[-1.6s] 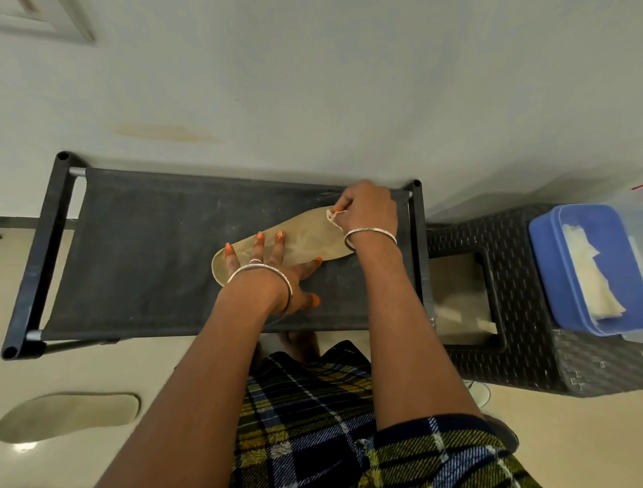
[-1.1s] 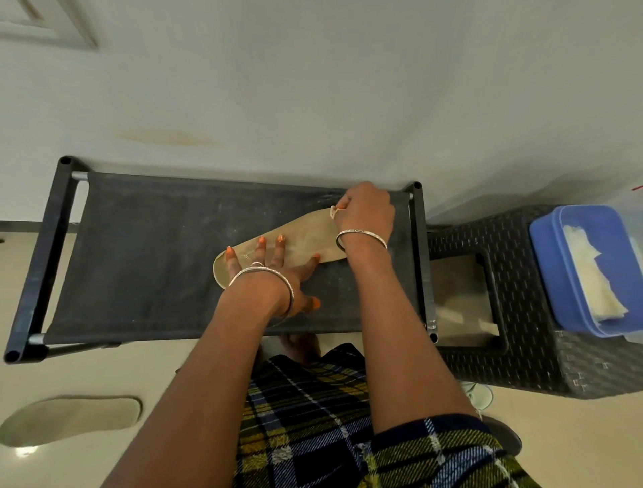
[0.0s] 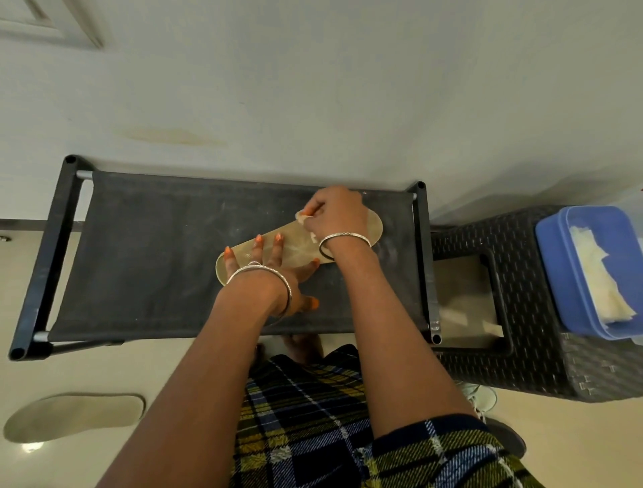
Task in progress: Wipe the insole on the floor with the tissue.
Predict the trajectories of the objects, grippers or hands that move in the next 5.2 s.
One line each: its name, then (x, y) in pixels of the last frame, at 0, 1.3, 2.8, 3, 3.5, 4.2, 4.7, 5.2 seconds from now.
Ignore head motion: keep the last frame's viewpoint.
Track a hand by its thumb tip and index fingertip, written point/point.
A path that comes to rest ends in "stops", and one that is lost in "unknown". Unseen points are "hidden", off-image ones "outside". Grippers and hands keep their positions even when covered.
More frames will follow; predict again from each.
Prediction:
small crumpled tissue: (303, 218) (343, 191) (322, 226) (325, 223) (340, 238) (336, 255) (330, 253) (315, 264)
left hand: (312, 301)/(313, 255) (310, 299)/(312, 256) (310, 300)/(310, 257) (310, 300)/(310, 256) (320, 299)/(309, 255) (327, 302)/(311, 256) (319, 318)/(307, 264) (317, 319)/(292, 264)
right hand: (302, 215)/(304, 215) (339, 184)/(343, 186) (329, 225)/(322, 219) (331, 218)/(323, 215) (342, 236)/(338, 232) (339, 251)/(336, 247) (341, 250)/(334, 243) (320, 265)/(317, 256)

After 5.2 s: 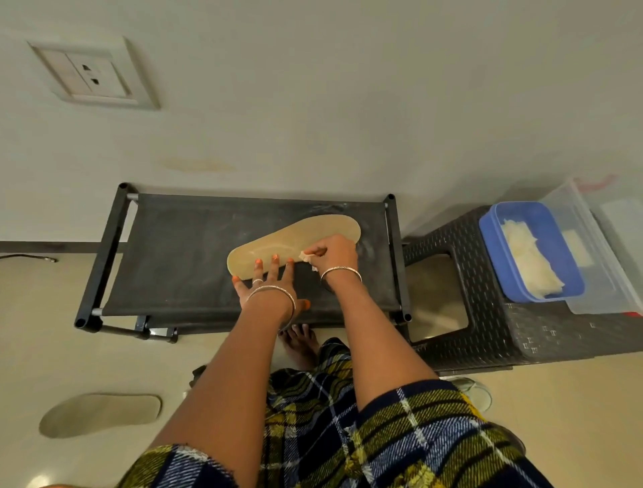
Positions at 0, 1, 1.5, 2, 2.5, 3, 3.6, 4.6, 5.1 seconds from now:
small crumpled tissue: (306, 259) (321, 255) (326, 249) (318, 227) (320, 227) (324, 234) (311, 243) (321, 236) (319, 232)
left hand: (307, 299)/(288, 258) (325, 301)/(301, 259) (325, 298)/(302, 258) (329, 298)/(306, 258) (320, 297)/(304, 257) (320, 296)/(304, 256) (322, 294)/(304, 255) (318, 292)/(305, 254) (317, 292)/(305, 255)
right hand: (310, 259)/(308, 253) (318, 252)/(320, 246) (326, 245)/(328, 241) (321, 228)/(317, 224) (321, 227)/(320, 224) (328, 229)/(328, 227) (318, 238)/(312, 235) (325, 231)/(326, 231) (328, 227)/(330, 225)

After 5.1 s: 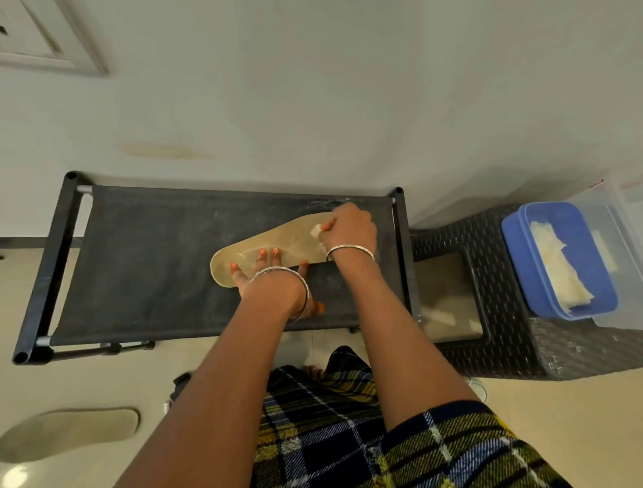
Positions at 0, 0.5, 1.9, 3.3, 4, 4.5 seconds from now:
beige shoe insole: (286, 244) (288, 244) (296, 230) (300, 247) stops
small crumpled tissue: (318, 232) (333, 245) (355, 216) (329, 244) (326, 257) (341, 252)
left hand: (318, 306)/(302, 261) (320, 303)/(302, 258) (305, 257)/(309, 254) (318, 322)/(295, 270) (324, 318)/(299, 270) (324, 317)/(299, 268)
right hand: (328, 226)/(330, 224) (335, 240)/(342, 234) (356, 211)/(363, 208) (337, 243)/(334, 238) (328, 256)/(334, 249) (347, 246)/(362, 241)

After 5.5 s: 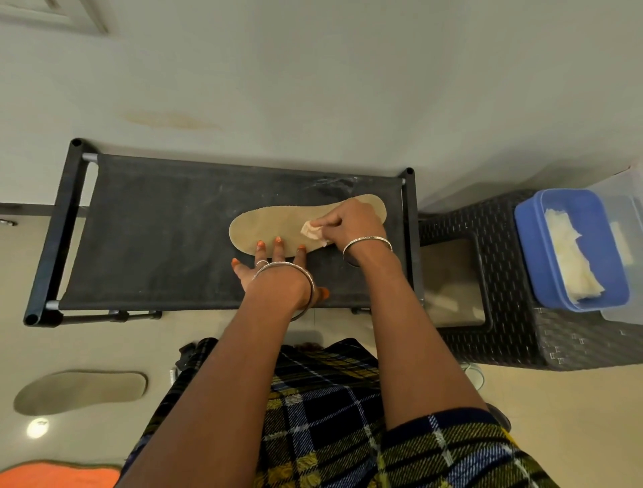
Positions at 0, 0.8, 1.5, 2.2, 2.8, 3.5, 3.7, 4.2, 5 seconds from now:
small crumpled tissue: (311, 231) (319, 216) (298, 224) (330, 217) (319, 208) (299, 216) (323, 216) (327, 221) (326, 210)
right hand: (323, 230)/(313, 223) (325, 216)/(324, 212) (306, 224)/(304, 217) (341, 208)/(347, 206) (331, 211)/(329, 208) (309, 215)/(304, 210) (334, 207)/(337, 207) (337, 216)/(342, 210) (335, 205)/(336, 204)

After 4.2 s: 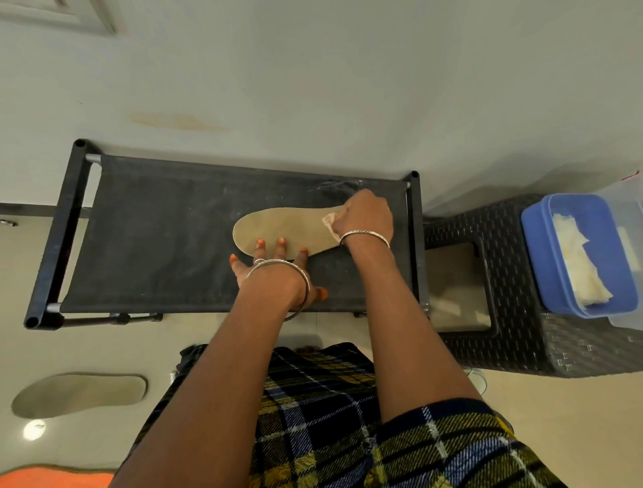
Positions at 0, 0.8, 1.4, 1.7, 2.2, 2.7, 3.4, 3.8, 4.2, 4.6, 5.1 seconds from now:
small crumpled tissue: (331, 223) (329, 213) (318, 214) (326, 215) (326, 218) (323, 211) (312, 228) (316, 236) (319, 232) (334, 215) (315, 219)
right hand: (340, 219)/(345, 213) (338, 207)/(340, 207) (329, 211)/(326, 209) (339, 209)/(338, 206) (339, 211)/(339, 208) (335, 208)/(332, 208) (317, 223)/(321, 219) (320, 236)/(327, 230) (324, 230)/(330, 224) (346, 214)/(341, 211) (325, 218)/(321, 217)

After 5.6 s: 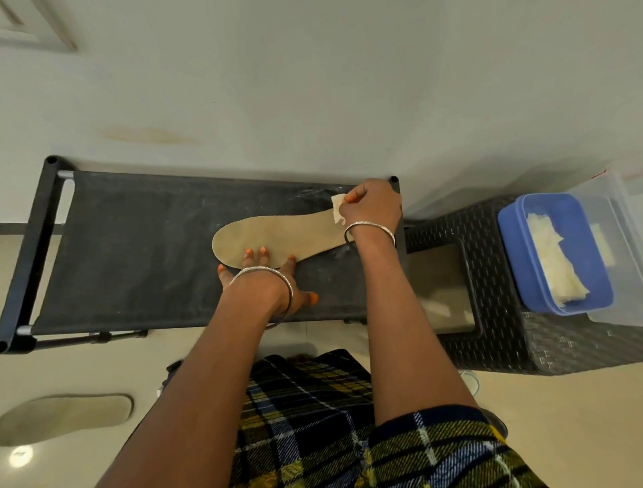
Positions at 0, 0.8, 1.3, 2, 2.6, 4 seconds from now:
small crumpled tissue: (339, 207) (313, 219) (307, 220) (325, 209) (321, 216) (315, 230)
right hand: (348, 206)/(344, 200) (321, 218)/(317, 211) (304, 211)/(308, 214) (333, 212)/(331, 207) (326, 213)/(327, 209) (319, 222)/(314, 220)

